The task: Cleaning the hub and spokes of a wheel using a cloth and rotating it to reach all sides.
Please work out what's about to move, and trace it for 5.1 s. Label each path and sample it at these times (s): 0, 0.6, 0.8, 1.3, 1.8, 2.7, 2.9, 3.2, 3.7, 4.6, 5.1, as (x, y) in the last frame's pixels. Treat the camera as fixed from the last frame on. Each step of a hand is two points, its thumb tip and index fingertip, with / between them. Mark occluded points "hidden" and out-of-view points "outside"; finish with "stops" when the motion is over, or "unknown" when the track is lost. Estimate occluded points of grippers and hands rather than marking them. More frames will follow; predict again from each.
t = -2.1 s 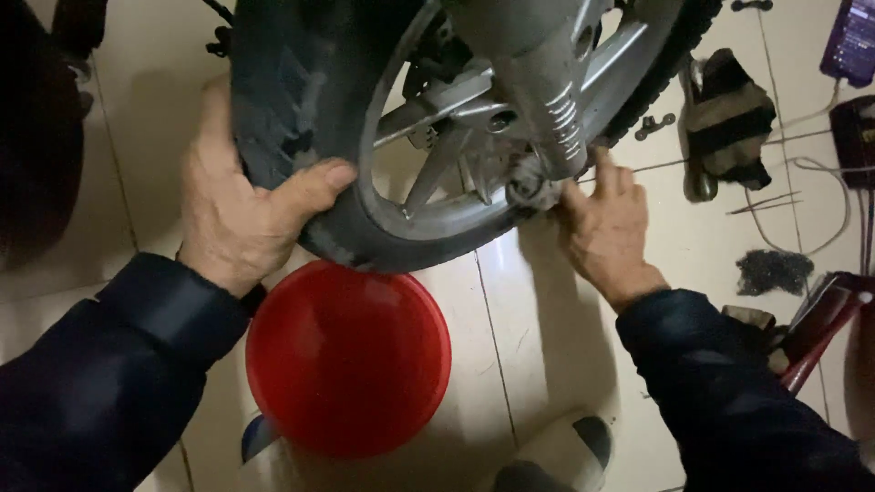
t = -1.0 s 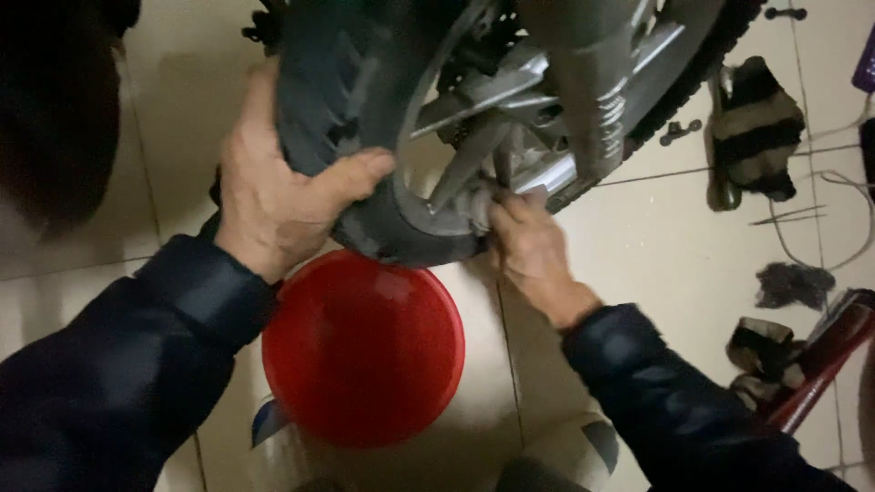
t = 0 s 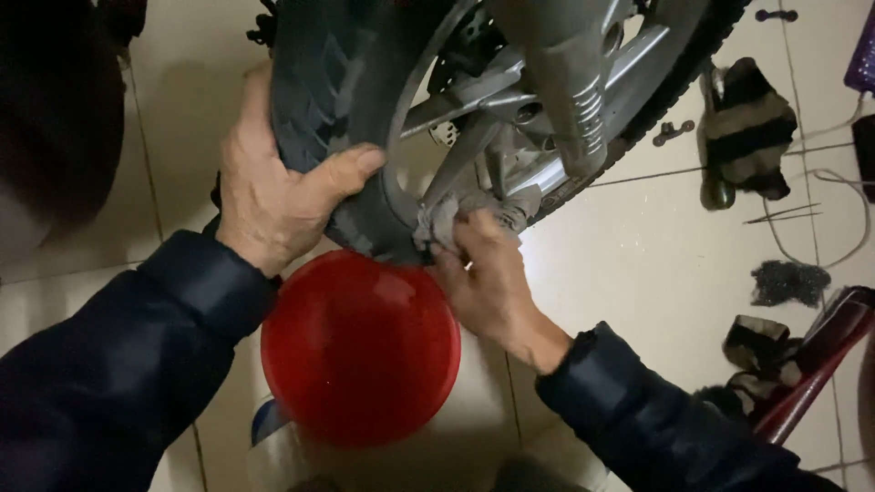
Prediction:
grey cleaning rag: (462, 219) (420, 208) (413, 179) (413, 197) (410, 196) (540, 251) (540, 247) (533, 284) (375, 353) (476, 220) (472, 188)
left hand: (372, 158)/(304, 71) (370, 161)/(300, 64) (372, 155)/(302, 65) (369, 162)/(310, 71) (367, 158)/(313, 90) (382, 162)/(325, 76) (385, 158)/(325, 72) (376, 165)/(312, 70) (381, 155)/(309, 63) stops
right hand: (443, 249)/(459, 263) (430, 228)/(425, 228) (402, 200)/(401, 182) (416, 216)/(418, 213) (424, 217)/(423, 214) (504, 272)/(567, 224) (529, 271)/(545, 238) (547, 296)/(535, 266) (376, 369)/(350, 366) (481, 236)/(485, 200) (480, 216)/(489, 181)

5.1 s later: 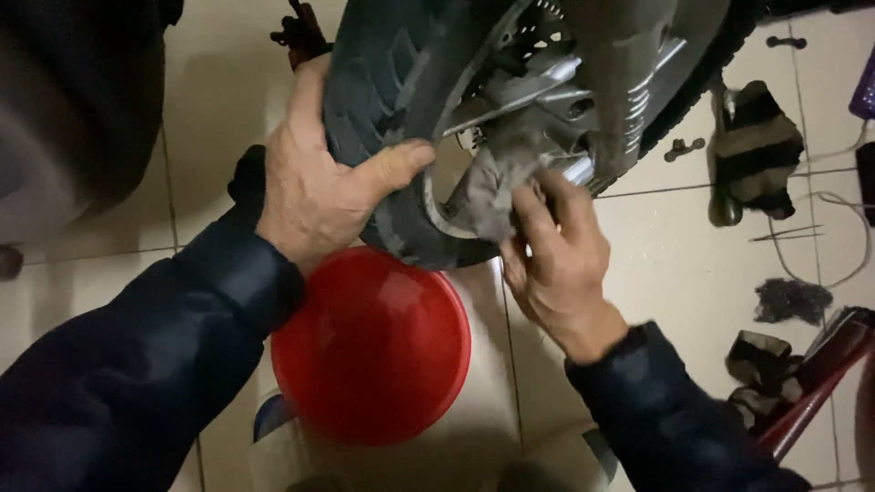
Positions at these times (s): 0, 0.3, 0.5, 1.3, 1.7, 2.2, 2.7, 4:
grey cleaning rag: (500, 189) (474, 181) (499, 152) (503, 175) (451, 172) (492, 125) (522, 88) (514, 136)
right hand: (506, 217)/(518, 182) (475, 201)/(455, 176) (502, 178)/(480, 149) (504, 200)/(515, 160) (458, 171)/(455, 105) (494, 168)/(496, 121) (513, 136)/(523, 80) (503, 189)/(501, 130)

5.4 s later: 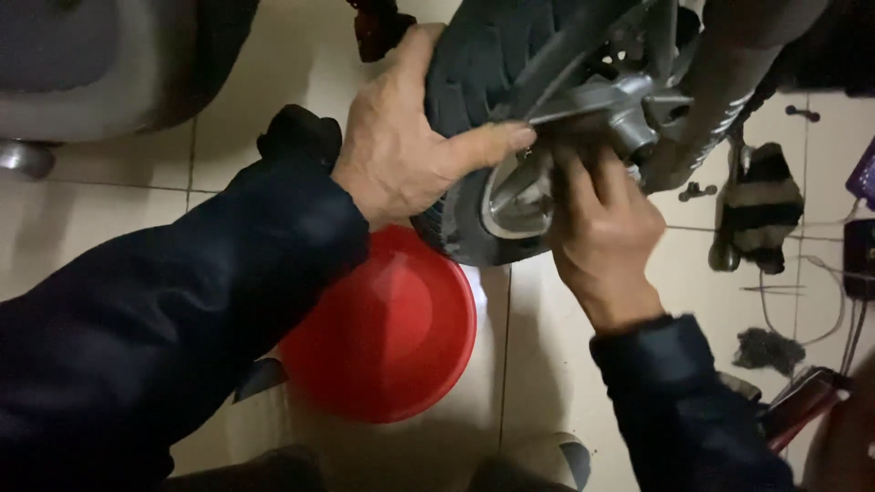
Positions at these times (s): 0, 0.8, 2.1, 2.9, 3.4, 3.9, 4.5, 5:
grey cleaning rag: (563, 153) (588, 148) (519, 201) (521, 203) (520, 195) (520, 185) (524, 190) (549, 200)
left hand: (523, 134)/(460, 45) (518, 136)/(467, 11) (518, 139)/(458, 49) (523, 137)/(463, 55) (523, 139)/(467, 37) (525, 139)/(464, 40) (525, 136)/(470, 39) (531, 139)/(466, 68)
right hand: (566, 170)/(560, 143) (553, 184)/(574, 120) (533, 244)/(528, 196) (536, 239)/(532, 177) (514, 245)/(504, 198) (520, 245)/(502, 197) (506, 214)/(503, 187) (554, 194)/(516, 160)

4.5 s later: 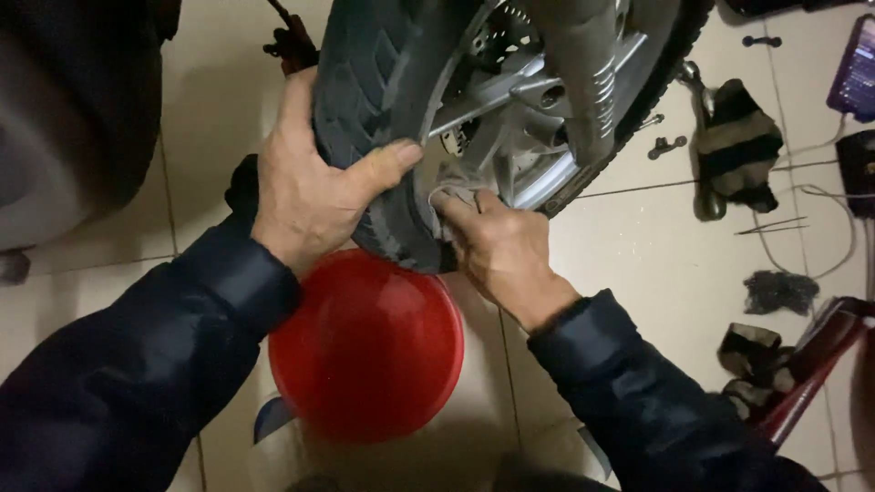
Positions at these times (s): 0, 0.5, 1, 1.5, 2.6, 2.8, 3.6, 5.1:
grey cleaning rag: (458, 191) (458, 202) (462, 221) (454, 201) (457, 176) (463, 219) (479, 220) (566, 170)
left hand: (408, 151)/(341, 72) (416, 152)/(350, 97) (416, 153)/(354, 98) (413, 152)/(350, 91) (421, 147)/(365, 106) (418, 142)/(361, 104) (421, 151)/(368, 82) (415, 150)/(352, 88)
right hand: (447, 219)/(437, 194) (452, 198)/(424, 170) (456, 232)/(459, 173) (454, 209)/(448, 209) (433, 177)/(434, 163) (470, 247)/(457, 220) (477, 236)/(472, 235) (602, 183)/(583, 156)

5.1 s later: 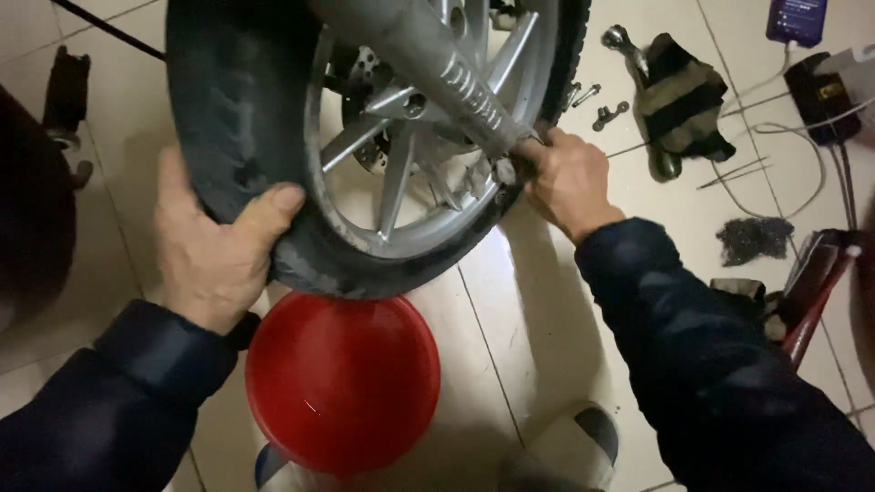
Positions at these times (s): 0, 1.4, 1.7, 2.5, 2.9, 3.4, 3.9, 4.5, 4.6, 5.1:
grey cleaning rag: (503, 164) (480, 204) (526, 204) (496, 131) (499, 98) (497, 60) (468, 14) outside outside outside
left hand: (293, 194)/(228, 143) (291, 195)/(217, 139) (294, 197)/(222, 142) (289, 193)/(217, 135) (288, 192)/(219, 134) (294, 192)/(219, 133) (292, 187)/(222, 135) (291, 192)/(221, 137) (294, 192)/(222, 138) (285, 190)/(214, 121)
right hand: (540, 170)/(516, 148) (486, 228)/(474, 216) (522, 214)/(514, 177) (472, 161)/(502, 143) (466, 150)/(488, 87) (465, 78)/(487, 45) (413, 50)/(443, 5) (296, 43)/outside (325, 53)/outside (344, 58)/outside

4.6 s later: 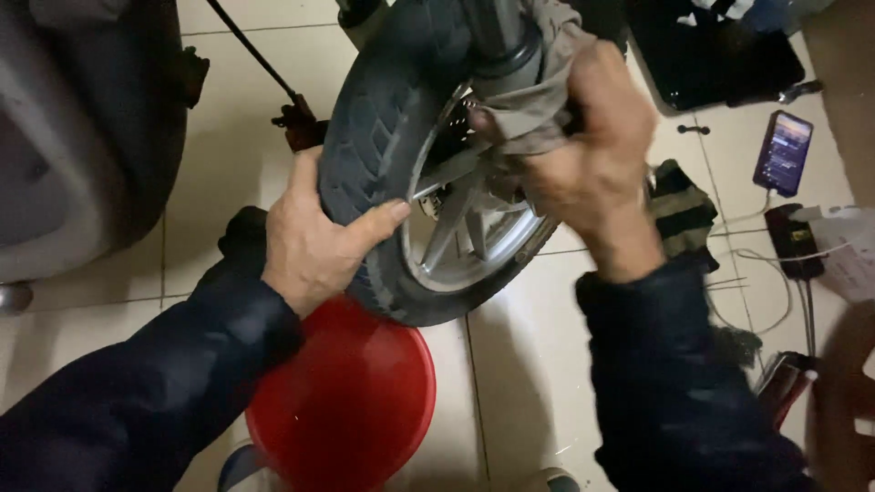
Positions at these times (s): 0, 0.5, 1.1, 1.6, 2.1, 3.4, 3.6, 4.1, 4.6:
grey cleaning rag: (533, 93) (548, 101) (569, 126) (556, 190) (553, 196) (543, 355) stops
black and olive striped cloth: (681, 216) (681, 216) (681, 216) (681, 216) (681, 216) (681, 216) (687, 213) (719, 217) (578, 245)
left hand: (398, 208)/(341, 155) (395, 205)/(338, 142) (401, 205)/(343, 167) (409, 205)/(343, 153) (403, 210)/(337, 153) (356, 205)/(350, 230) (354, 207)/(351, 207) (388, 212)/(340, 174) (403, 216)/(341, 175)
right hand: (476, 123)/(522, 68) (497, 131)/(571, 66) (520, 165)/(554, 152) (520, 196)/(552, 173) (534, 204)/(563, 170) (678, 275)/(683, 274) (676, 258)/(688, 265) (775, 228)/(789, 220) (621, 218)/(631, 207)

